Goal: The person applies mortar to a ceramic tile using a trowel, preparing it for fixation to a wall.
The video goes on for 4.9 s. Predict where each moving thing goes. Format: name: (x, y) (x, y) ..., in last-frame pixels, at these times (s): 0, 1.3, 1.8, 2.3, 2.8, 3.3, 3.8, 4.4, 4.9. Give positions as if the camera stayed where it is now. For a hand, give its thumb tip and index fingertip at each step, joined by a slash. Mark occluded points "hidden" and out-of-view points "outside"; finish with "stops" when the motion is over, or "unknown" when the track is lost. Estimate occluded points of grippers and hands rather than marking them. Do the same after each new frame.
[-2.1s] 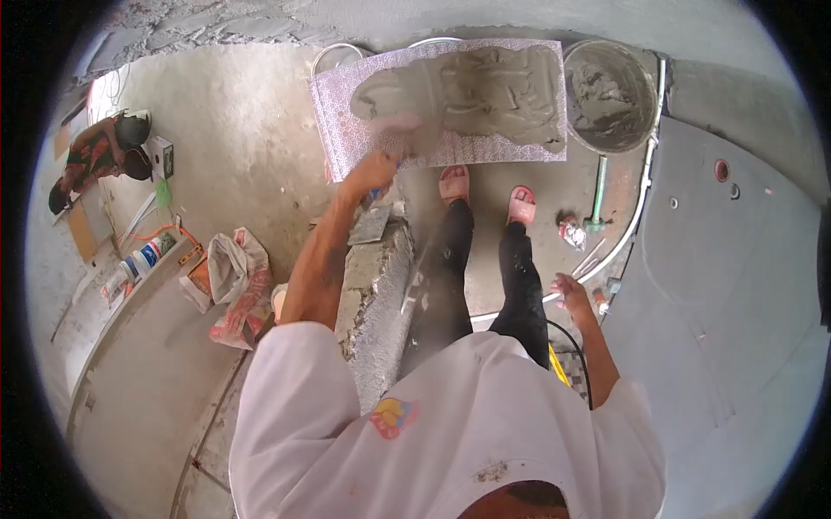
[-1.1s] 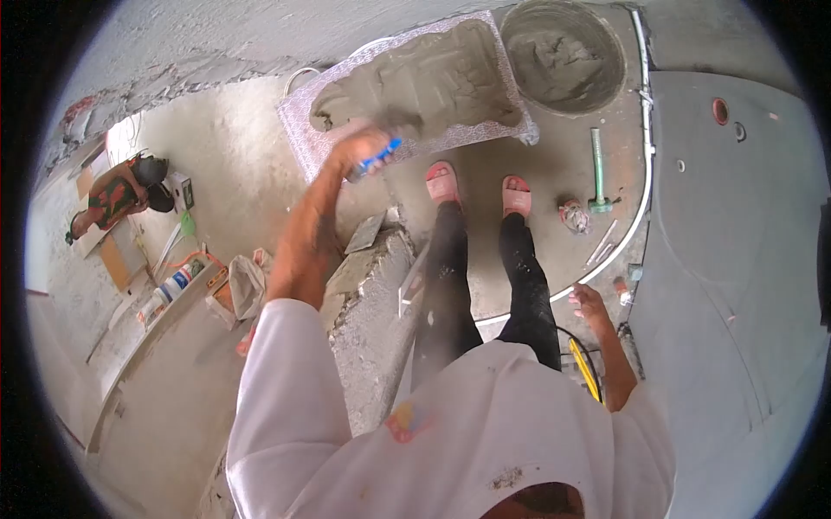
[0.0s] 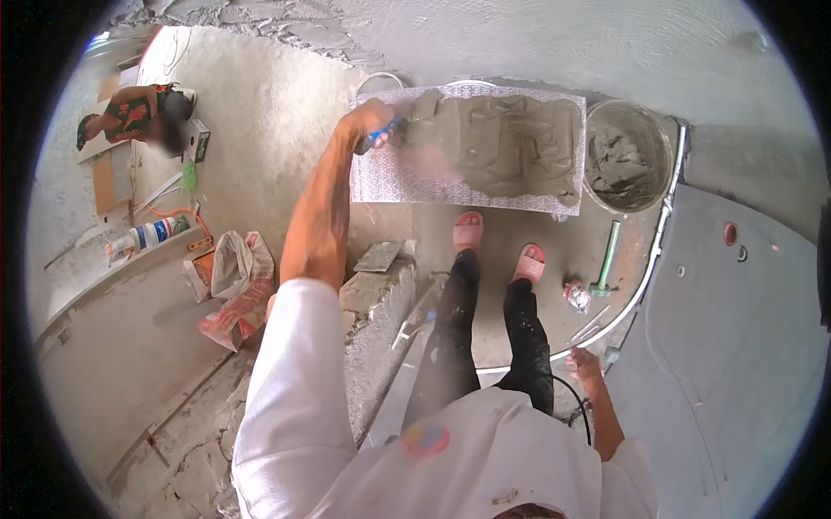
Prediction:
blue-handled trowel: (405, 122) (324, 139) (387, 131) (325, 144) (339, 169) (341, 151) (393, 175) (475, 156) (341, 160)
left hand: (397, 122)/(392, 137) (324, 145)/(319, 149) (369, 138)/(368, 136) (321, 147)/(323, 160) (336, 176)/(341, 182) (348, 142)/(344, 160) (382, 168)/(378, 186) (457, 178)/(453, 177) (341, 170)/(334, 176)
right hand: (573, 359)/(572, 355) (541, 285)/(542, 285) (528, 288)/(530, 288) (533, 301)/(533, 303) (537, 298)/(536, 302) (539, 304)/(538, 307) (546, 313)/(541, 317) (547, 323)/(545, 325) (565, 328)/(563, 330)

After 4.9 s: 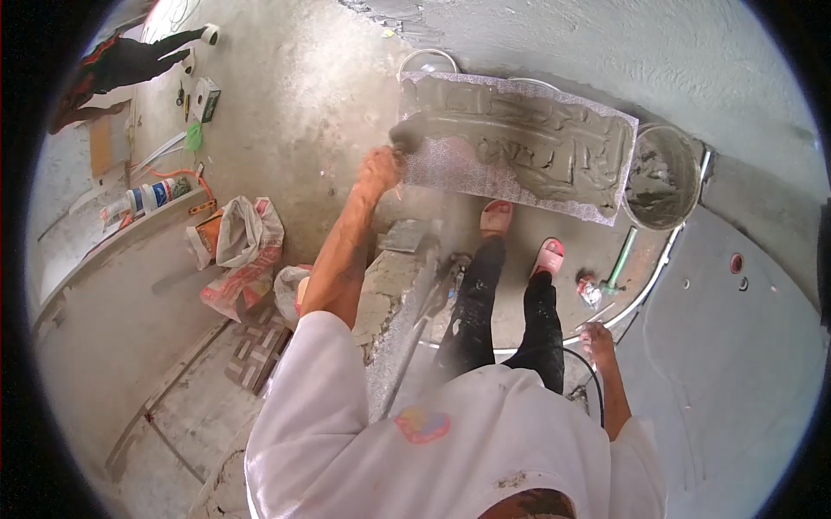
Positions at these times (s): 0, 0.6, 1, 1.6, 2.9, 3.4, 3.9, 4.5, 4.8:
blue-handled trowel: (401, 144) (398, 146) (389, 142) (440, 176) (651, 204) (680, 210) (522, 186) (510, 182) (440, 194)
left hand: (402, 156)/(391, 160) (399, 157)/(390, 159) (378, 158)/(378, 165) (432, 185)/(421, 195) (644, 206)/(641, 203) (677, 213)/(672, 219) (516, 220)/(512, 205) (516, 207)/(507, 201) (443, 212)/(435, 205)
right hand: (589, 328)/(586, 329) (579, 325)/(579, 322) (576, 323)/(576, 321) (587, 322)/(586, 322) (625, 328)/(627, 322) (625, 327)/(625, 324) (597, 331)/(599, 328) (569, 337)/(572, 336) (564, 339)/(567, 337)

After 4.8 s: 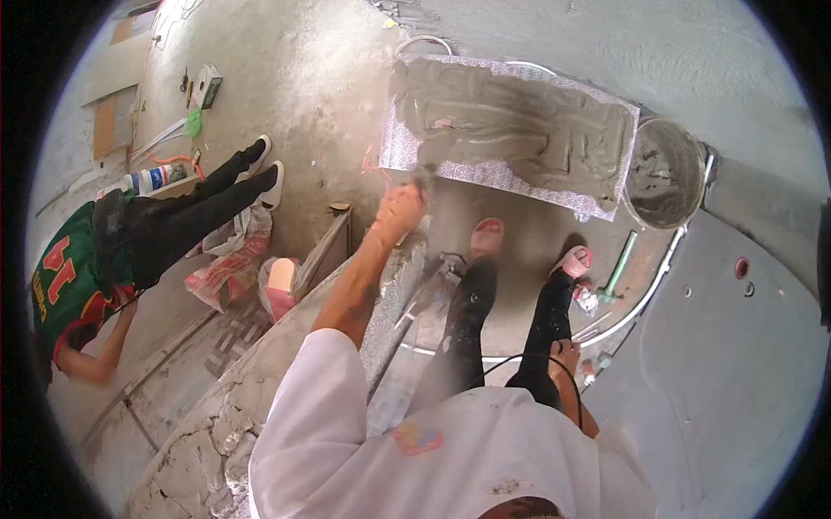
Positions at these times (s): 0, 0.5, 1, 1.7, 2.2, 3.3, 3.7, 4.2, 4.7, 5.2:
blue-handled trowel: (423, 173) (455, 148) (386, 163) (425, 148) (373, 137) (388, 178) (408, 193) (446, 190) (374, 184) (401, 216)
left hand: (425, 192)/(417, 186) (464, 172)/(458, 181) (383, 182)/(375, 173) (433, 163)/(425, 170) (369, 151)/(360, 167) (379, 178)/(379, 194) (401, 202)/(412, 213) (450, 215)/(441, 216) (373, 209)/(364, 207) (407, 245)/(403, 238)
right hand: (556, 344)/(560, 342) (545, 346)/(551, 346) (541, 345)/(546, 345) (536, 343)/(543, 340) (540, 346)/(543, 344) (539, 346)/(544, 347) (546, 347)/(549, 346) (554, 344)/(558, 345) (550, 344)/(555, 344) (546, 345)/(550, 347)

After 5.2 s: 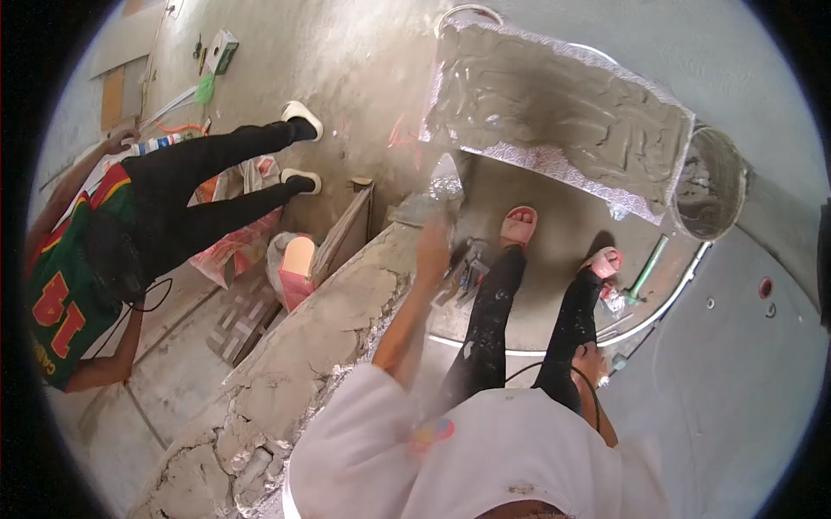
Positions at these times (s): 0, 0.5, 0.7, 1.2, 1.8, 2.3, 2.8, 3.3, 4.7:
blue-handled trowel: (443, 197) (507, 162) (511, 177) (557, 135) (578, 197) (587, 164) (654, 227) (641, 186) (697, 181)
left hand: (447, 230)/(443, 221) (494, 160)/(492, 182) (494, 199)/(493, 197) (548, 152)/(538, 162) (576, 216)/(569, 210) (588, 184)/(569, 187) (653, 246)/(643, 237) (641, 214)/(633, 197) (685, 204)/(682, 188)
right hand: (583, 349)/(586, 350) (585, 349)/(587, 348) (589, 350)/(592, 348) (601, 351)/(604, 349) (614, 347)/(615, 348) (645, 335)/(644, 335) (656, 330)/(654, 330) (658, 331)/(654, 332) (614, 333)/(615, 331)

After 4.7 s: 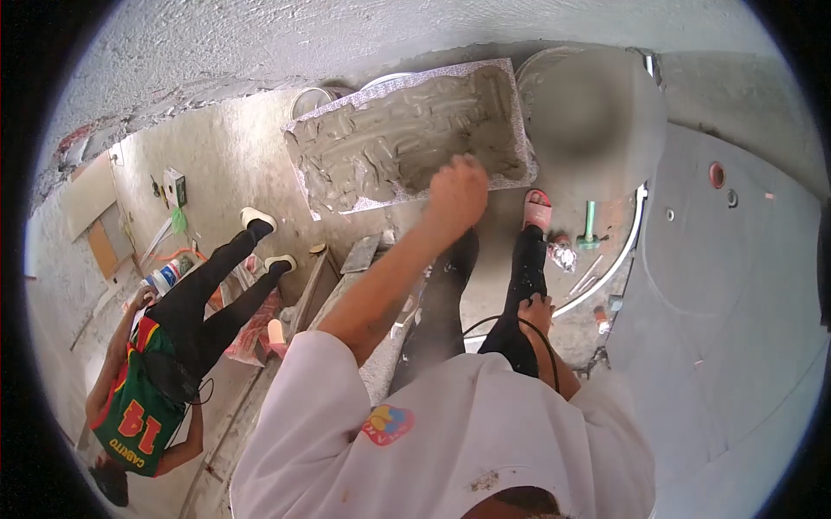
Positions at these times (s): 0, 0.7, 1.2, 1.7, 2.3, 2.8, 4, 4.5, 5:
blue-handled trowel: (480, 152) (314, 160) (304, 182) (294, 185) (489, 150) (304, 200) (407, 198) (466, 185) (327, 178)
left hand: (472, 184)/(466, 170) (297, 177)/(295, 178) (285, 207)/(281, 203) (276, 203)/(280, 206) (464, 189)/(454, 184) (287, 223)/(287, 221) (391, 218)/(404, 225) (467, 221)/(461, 216) (313, 199)/(310, 205)
right hand: (527, 301)/(533, 298) (514, 301)/(522, 299) (519, 296)/(526, 295) (524, 295)/(530, 295) (533, 297)/(538, 296) (529, 297)/(533, 296) (551, 293)/(554, 293) (560, 295)/(563, 295) (528, 301)/(534, 300)

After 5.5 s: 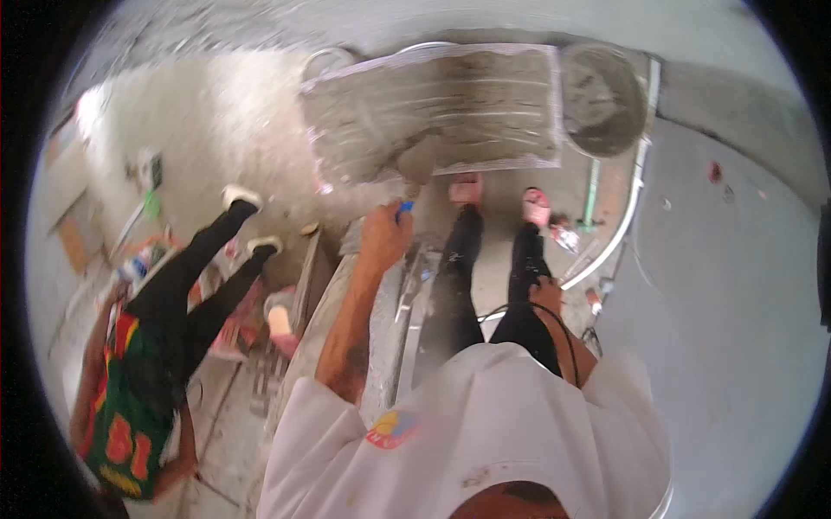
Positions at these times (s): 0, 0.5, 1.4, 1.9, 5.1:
blue-handled trowel: (413, 179) (599, 99) (599, 99) hidden hidden
large rectangular ceramic tile: (434, 112) (434, 112) (437, 121) (550, 191) hidden
left hand: (409, 211)/(406, 211) (688, 243)/(702, 224) (284, 130)/(306, 131) (291, 148)/(323, 139) unknown
right hand: (534, 286)/(539, 279) (542, 264)/(544, 255) (572, 89)/(565, 95) (714, 301)/(709, 278) unknown

